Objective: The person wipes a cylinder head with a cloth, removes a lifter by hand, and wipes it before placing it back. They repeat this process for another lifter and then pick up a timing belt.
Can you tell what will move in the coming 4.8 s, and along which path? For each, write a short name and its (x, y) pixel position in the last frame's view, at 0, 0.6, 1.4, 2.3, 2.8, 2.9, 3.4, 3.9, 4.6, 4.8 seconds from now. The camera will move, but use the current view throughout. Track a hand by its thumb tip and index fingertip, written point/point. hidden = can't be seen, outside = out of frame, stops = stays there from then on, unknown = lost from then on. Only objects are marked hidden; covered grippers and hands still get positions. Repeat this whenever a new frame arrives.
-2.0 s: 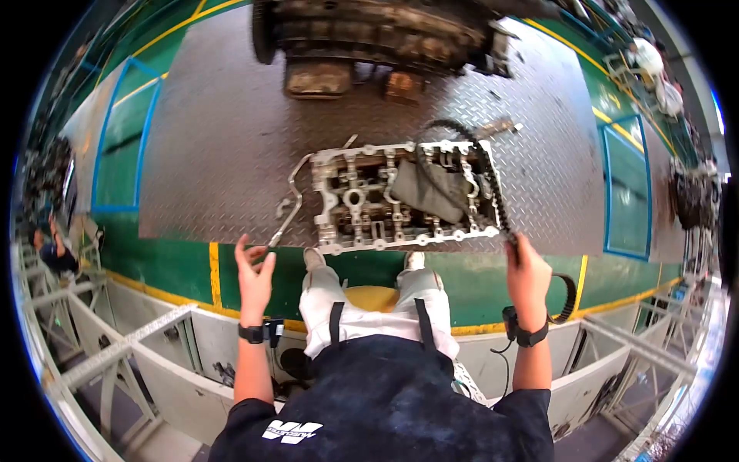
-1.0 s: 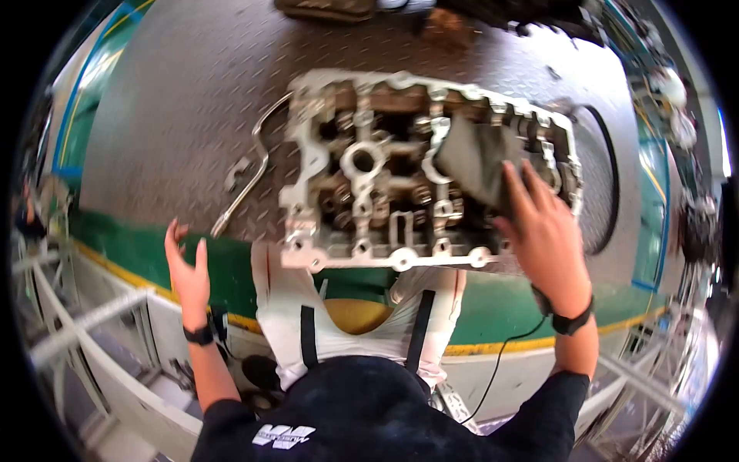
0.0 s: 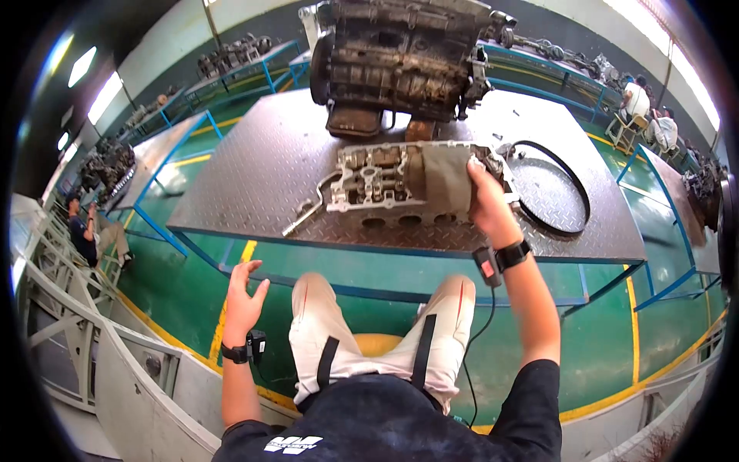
olive-grey cloth: (441, 179) (429, 195) (360, 157) (343, 159) (334, 165) (337, 164) (335, 164) (338, 164) (357, 167) (366, 172)
left hand: (264, 283)/(258, 264) (264, 176)/(327, 160) (327, 154)/(363, 143) (337, 176)/(343, 174) (337, 173)/(340, 164) (344, 175)/(345, 165) (353, 179)/(340, 162) (355, 180)/(346, 165) (366, 186)/(360, 164) (371, 189)/(371, 167)
right hand: (471, 162)/(454, 159) (450, 188)/(443, 170) (369, 163)/(374, 146) (416, 189)/(421, 189) (408, 187)/(419, 182) (409, 186)/(422, 184) (413, 187)/(423, 173) (419, 183)/(420, 175) (427, 169)/(417, 167) (426, 173)/(414, 172)

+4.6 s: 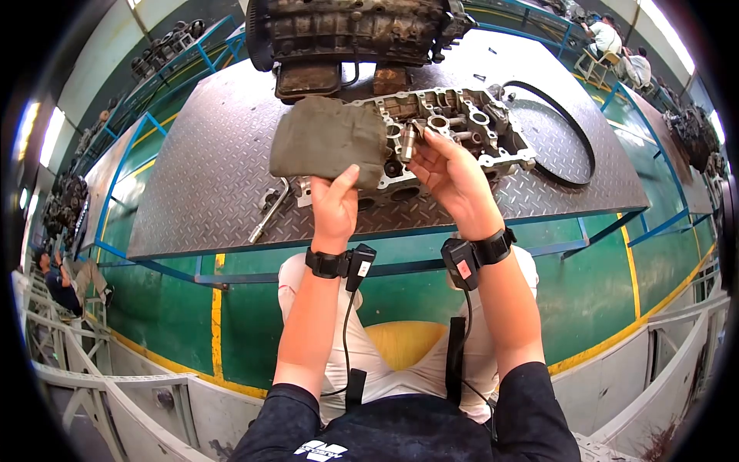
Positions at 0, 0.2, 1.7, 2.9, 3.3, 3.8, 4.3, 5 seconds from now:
olive-grey cloth: (329, 142) (342, 147) (355, 146) (361, 144) (341, 144) (353, 160) (334, 161) (327, 155)
metal lifter with rocker arm: (410, 141) (408, 141) (388, 160) (404, 142) (409, 134) (376, 153) (358, 155) (377, 156)
left hand: (350, 169)/(334, 137) (358, 172)/(350, 139) (355, 173)/(346, 143) (367, 162)/(360, 137) (343, 163)/(339, 132) (325, 164)/(352, 140) (340, 196)/(333, 145) (360, 199)/(347, 148)
right hand: (431, 131)/(415, 130) (427, 136)/(410, 135) (397, 167)/(394, 149) (410, 148)/(412, 139) (414, 137)/(418, 127) (383, 155)/(384, 139) (378, 160)/(370, 146) (393, 171)/(396, 148)

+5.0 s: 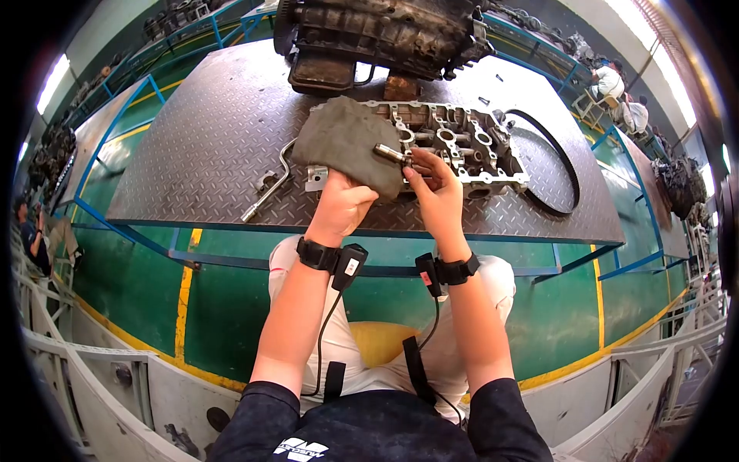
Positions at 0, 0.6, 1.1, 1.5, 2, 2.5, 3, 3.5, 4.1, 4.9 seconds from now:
olive-grey cloth: (349, 144) (364, 152) (368, 148) (371, 151) (378, 155) (361, 155) (366, 157) (369, 158) (371, 164) (383, 178)
metal lifter with rocker arm: (394, 155) (403, 175) (413, 178) (430, 165) (421, 168) (413, 170) (418, 175) (416, 178) (419, 183) (421, 197)
left hand: (373, 192)/(367, 142) (381, 172)/(370, 143) (385, 181)/(364, 138) (391, 182)/(371, 141) (403, 186)/(387, 151) (396, 187)/(381, 158) (395, 183)/(374, 150) (399, 191)/(391, 174) (401, 198)/(390, 178) (394, 210)/(379, 170)
right hand: (406, 171)/(412, 151) (402, 189)/(407, 170) (415, 184)/(413, 181) (451, 169)/(438, 164) (437, 175)/(430, 165) (429, 178)/(423, 170) (424, 181)/(421, 170) (432, 181)/(423, 182) (436, 181)/(428, 183) (421, 201)/(427, 192)

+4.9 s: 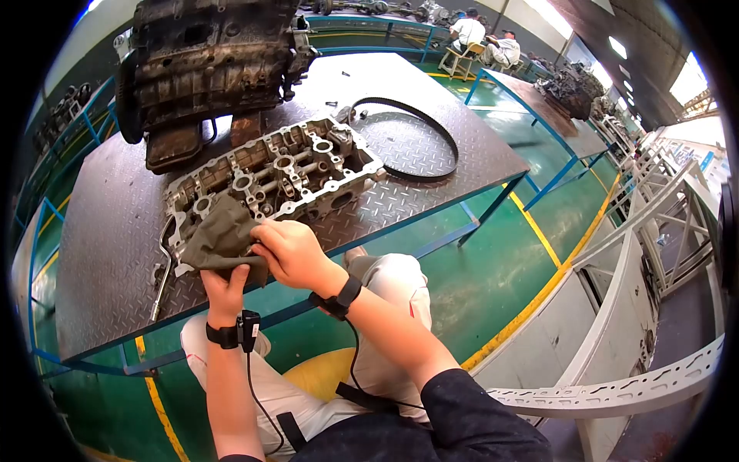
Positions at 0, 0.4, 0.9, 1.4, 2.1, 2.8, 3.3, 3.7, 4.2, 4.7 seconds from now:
olive-grey cloth: (224, 239) (225, 234) (209, 235) (219, 238) (222, 239) (232, 241) (234, 243) (223, 239) stops
metal lifter with rocker arm: (256, 243) (263, 238) (247, 243) (247, 250) (251, 260) (254, 260) (256, 236) (247, 242) (245, 242) (252, 254)
left hand: (243, 264)/(220, 233) (239, 252)/(225, 229) (224, 244)/(207, 229) (222, 243)/(218, 229) (221, 245)/(220, 230) (227, 249)/(227, 231) (214, 243)/(221, 227) (209, 240)/(215, 222) (196, 240)/(216, 233) (203, 244)/(227, 238)
right hand: (258, 246)/(259, 236) (260, 245)/(255, 218) (252, 257)/(245, 233) (247, 265)/(244, 243) (244, 270)/(255, 257) (246, 269)/(259, 260) (259, 237)/(263, 254) (249, 244)/(252, 255) (242, 254)/(240, 246) (236, 263)/(238, 243)

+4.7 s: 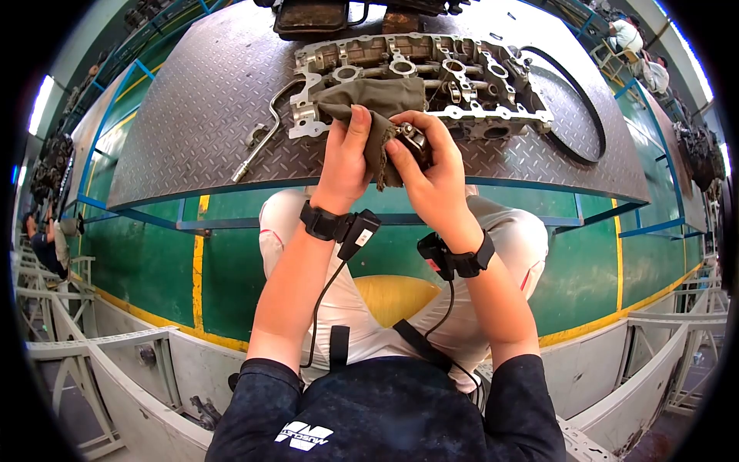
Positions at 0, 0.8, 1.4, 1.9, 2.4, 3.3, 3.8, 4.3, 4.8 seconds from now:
olive-grey cloth: (374, 115) (375, 112) (212, 101) (213, 117) (222, 148) stops
metal lifter with rocker arm: (411, 142) (425, 132) (463, 102) (460, 105) (457, 110) (413, 132) (424, 149) (409, 142) (406, 144)
left hand: (354, 107)/(381, 113) (359, 105)/(376, 105) (182, 120)/(205, 102) (193, 127)/(206, 122) (219, 132)/(198, 115) (410, 149)/(407, 140) (419, 156)/(418, 163) (407, 150)/(411, 165) (405, 151)/(411, 165)
right hand: (387, 145)/(398, 124) (406, 135)/(414, 116) (475, 99)/(464, 93) (472, 100)/(456, 98) (456, 106)/(444, 100) (411, 130)/(408, 123) (442, 144)/(437, 148) (420, 134)/(416, 139) (416, 137)/(413, 143)

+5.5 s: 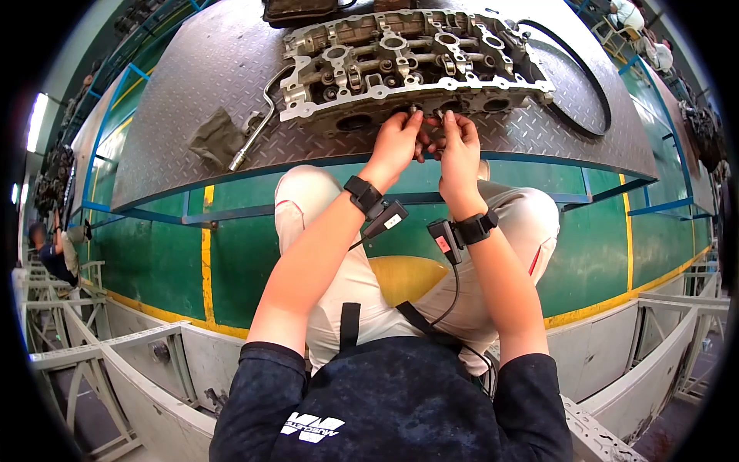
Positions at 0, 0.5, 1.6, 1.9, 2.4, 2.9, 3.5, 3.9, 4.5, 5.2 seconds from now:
metal lifter with rocker arm: (428, 117) (426, 115) (410, 118) (410, 117) (408, 111) (404, 113) (398, 116) (391, 114) stops
left hand: (418, 113)/(430, 126) (414, 109)/(426, 121) (405, 117)/(411, 133) (404, 115)/(410, 131) (402, 111)/(411, 127) (396, 114)/(403, 129) (387, 117)/(396, 132) (385, 117)/(393, 132) (385, 115)/(391, 131) (381, 109)/(387, 123)
right hand: (450, 113)/(444, 117) (448, 113)/(441, 117) (420, 101)/(416, 112) (420, 101)/(415, 110) (418, 105)/(416, 107) (418, 101)/(413, 108) (412, 102)/(407, 111) (407, 104)/(400, 112) (397, 110)/(402, 110) (400, 111)/(401, 109)

